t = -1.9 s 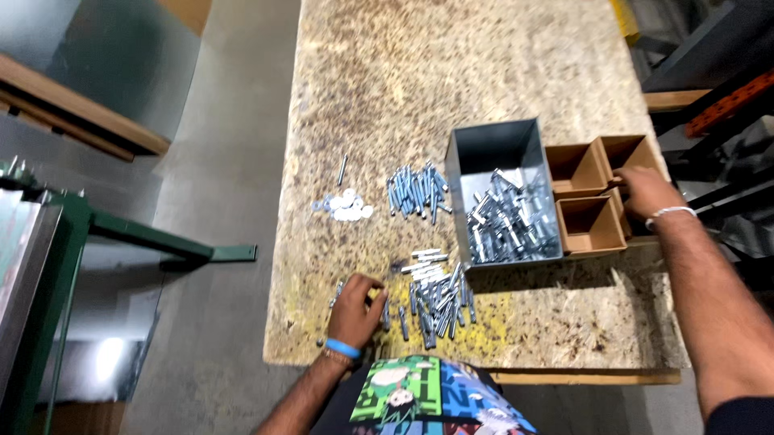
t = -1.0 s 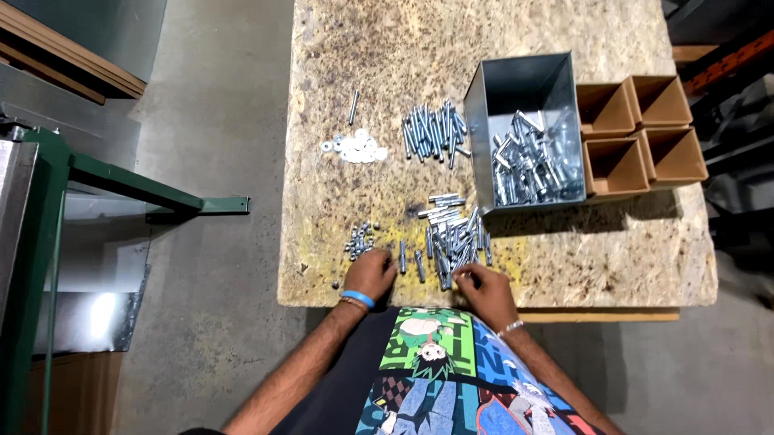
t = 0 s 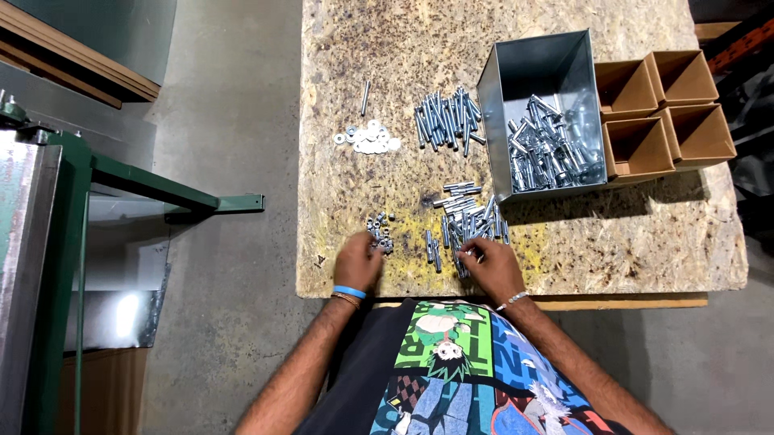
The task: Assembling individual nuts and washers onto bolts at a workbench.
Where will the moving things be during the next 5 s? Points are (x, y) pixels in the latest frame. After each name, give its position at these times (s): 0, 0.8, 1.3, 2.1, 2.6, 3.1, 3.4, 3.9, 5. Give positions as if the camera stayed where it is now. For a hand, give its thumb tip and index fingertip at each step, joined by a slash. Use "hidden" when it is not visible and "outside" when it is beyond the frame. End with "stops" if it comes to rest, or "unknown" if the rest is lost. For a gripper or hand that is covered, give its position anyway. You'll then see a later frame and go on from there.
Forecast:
metal sleeve tube: hidden (452, 231) (489, 211) (478, 201) (452, 210) (456, 231) (465, 240) (443, 236) (426, 250)
steel bolt: hidden hidden hidden (436, 210) (443, 222) (456, 230) (466, 238) (443, 232) (425, 245)
flat metal washer: hidden hidden hidden hidden hidden hidden hidden (433, 201) (424, 237)
left hand: (381, 251)/(377, 242) (447, 235)/(453, 199) (427, 145)/(414, 144) (412, 220)/(413, 212) (444, 236)/(428, 223) (394, 148)/(391, 139) (400, 159)/(391, 144) (429, 202)/(439, 197) (363, 280)/(348, 271)
right hand: (460, 258)/(460, 253) (448, 232)/(445, 227) (487, 214)/(487, 202) (477, 204)/(478, 194) (445, 219)/(440, 213) (449, 239)/(447, 230) (457, 252)/(455, 237) (439, 252)/(434, 233) (427, 258)/(418, 238)

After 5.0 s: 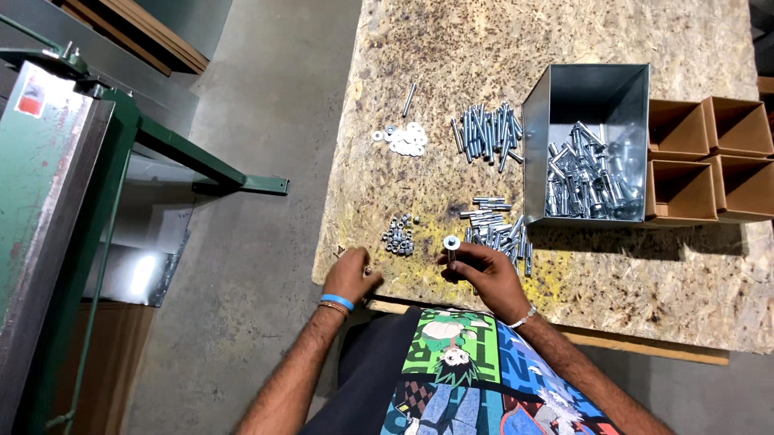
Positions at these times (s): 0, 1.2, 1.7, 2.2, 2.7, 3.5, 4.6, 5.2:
metal sleeve tube: (451, 256) (470, 269) (474, 270) (470, 268) (477, 265) (614, 189) hidden hidden
steel bolt: (451, 251) (467, 264) (471, 265) (468, 265) (474, 262) (613, 186) hidden hidden
flat metal washer: (451, 243) (465, 258) (469, 260) (466, 258) (466, 252) (607, 180) hidden hidden
small hex nut: (368, 269) (471, 258) (476, 259) (474, 255) (471, 246) hidden hidden hidden
left hand: (381, 276)/(367, 265) (465, 257)/(461, 254) (446, 251)/(485, 252) (447, 241)/(476, 251) (468, 245)/(461, 247) (455, 239)/(451, 233) (483, 158)/(475, 160) (493, 136)/(491, 136)
right hand: (451, 264)/(445, 243) (463, 280)/(455, 256) (470, 278)/(465, 254) (474, 274)/(470, 250) (488, 271)/(467, 267) (601, 183)/(610, 184) (503, 255)/(514, 234) (514, 245)/(515, 235)

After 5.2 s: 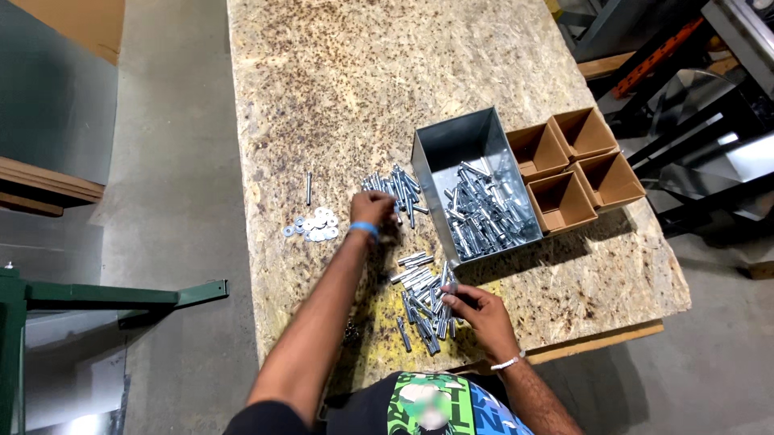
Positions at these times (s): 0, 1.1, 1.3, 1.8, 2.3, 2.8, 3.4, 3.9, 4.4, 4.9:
metal sleeve tube: (450, 294) (403, 296) (413, 292) (422, 293) (412, 322) (425, 324) (436, 321) (431, 318) (428, 306) (426, 306)
steel bolt: (394, 211) (403, 286) (411, 285) (420, 287) (409, 317) (421, 320) (432, 316) (427, 312) (425, 300) (423, 301)
flat metal washer: hidden (285, 231) (287, 234) (323, 245) (404, 323) (421, 322) (433, 317) (427, 314) (425, 301) (423, 301)
small hex nut: hidden hidden hidden hidden hidden hidden (426, 328) (424, 326) (422, 312) (420, 308)
left hand: (396, 199)/(394, 199) (341, 250)/(344, 242) (293, 241)/(284, 232) (336, 249)/(335, 244) (404, 320)/(398, 312) (355, 308)/(347, 301) (430, 333)/(420, 319) (429, 334)/(424, 326) (423, 321)/(422, 316) (417, 315)/(417, 309)
right hand: (447, 301)/(445, 289) (403, 286)/(400, 267) (415, 284)/(407, 272) (425, 282)/(418, 278) (409, 303)/(407, 304) (426, 311)/(424, 311) (440, 303)/(435, 304) (432, 300)/(428, 301) (432, 292)/(428, 293) (430, 289)/(429, 292)

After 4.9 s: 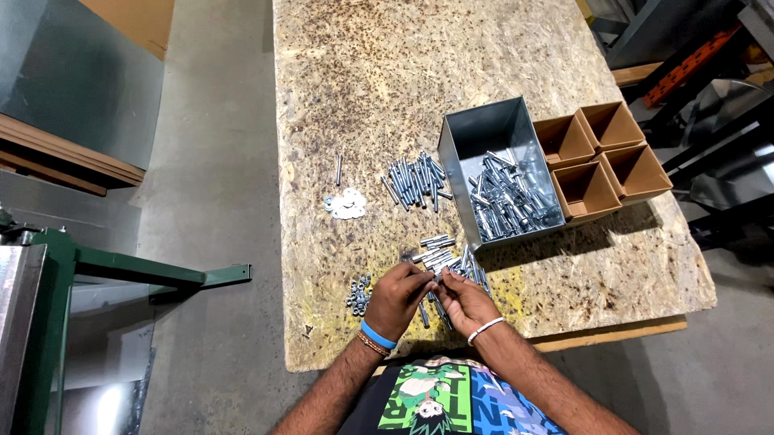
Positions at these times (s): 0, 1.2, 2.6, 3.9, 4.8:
metal sleeve tube: (440, 284) (445, 263) (532, 215) hidden hidden
steel bolt: (438, 279) (440, 260) (527, 211) hidden hidden
flat metal washer: (438, 277) (437, 260) (523, 209) hidden hidden
small hex nut: (435, 275) (434, 259) (520, 208) hidden hidden
metal sleeve tube: hidden hidden hidden (454, 276) (414, 284)
steel bolt: (391, 191) (391, 191) (391, 191) hidden (399, 252)
left hand: (432, 281)/(432, 276) (443, 274)/(442, 250) (429, 270)/(421, 268) (379, 179)/(373, 174) (396, 241)/(389, 234)
right hand: (445, 268)/(444, 271) (452, 250)/(453, 252) (518, 211)/(517, 206) (449, 271)/(440, 260) (412, 280)/(406, 267)

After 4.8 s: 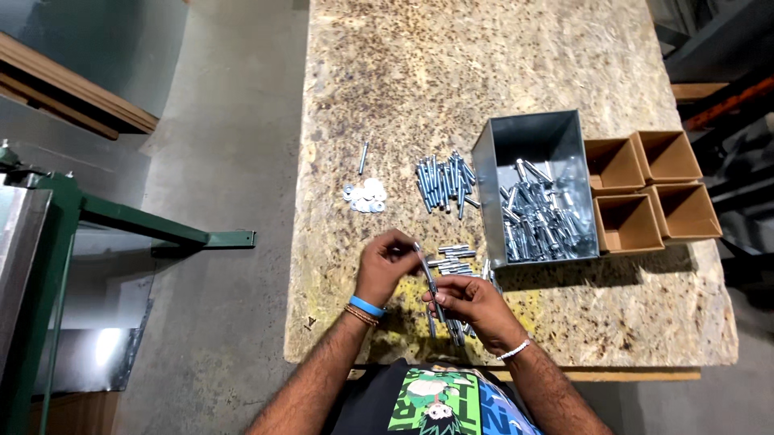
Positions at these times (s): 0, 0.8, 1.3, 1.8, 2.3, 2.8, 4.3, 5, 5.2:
metal sleeve tube: (437, 302) (449, 287) (459, 281) (454, 295) (459, 302) (459, 301) (461, 297) (459, 290) (457, 290)
steel bolt: (424, 265) (449, 278) (458, 275) (454, 289) (458, 298) (460, 295) (460, 293) (460, 284) (456, 284)
flat metal washer: hidden hidden (434, 256) (452, 286) (457, 295) (459, 292) (459, 288) (458, 280) (453, 281)
small hex nut: hidden hidden hidden hidden hidden (446, 295) (460, 295) (462, 286) (453, 284)
left hand: (424, 254)/(417, 245) (379, 196)/(368, 191) (441, 258)/(442, 241) (456, 294)/(450, 257) (388, 280)/(374, 276) (445, 299)/(445, 283) (465, 298)/(452, 296) (461, 297)/(456, 297) (463, 298)/(465, 284)
right hand: (436, 298)/(429, 281) (454, 282)/(448, 266) (467, 275)/(460, 264) (463, 285)/(459, 281) (467, 294)/(463, 290) (469, 291)/(465, 286) (463, 285)/(461, 281) stops

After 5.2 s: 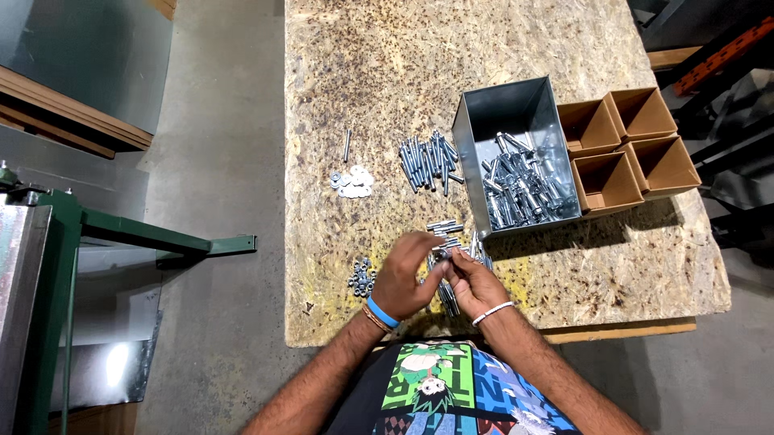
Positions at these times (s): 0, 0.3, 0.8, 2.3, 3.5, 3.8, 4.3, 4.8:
metal sleeve tube: hidden hidden hidden hidden (453, 244) (429, 263) (413, 269) (425, 268)
steel bolt: hidden hidden hidden hidden (408, 192) (413, 222) (399, 239) (424, 258)
left hand: (445, 260)/(447, 247) (429, 269)/(449, 253) (437, 259)/(444, 257) (436, 232)/(431, 225) (416, 185)/(407, 163) (417, 225)/(408, 200) (403, 243)/(390, 219) (374, 201)/(368, 205)
right hand: (454, 252)/(452, 248) (454, 250)/(452, 246) (457, 249)/(456, 246) (482, 225)/(480, 217) (450, 243)/(448, 234) (426, 258)/(425, 243) (411, 267)/(410, 238) (425, 257)/(423, 246)

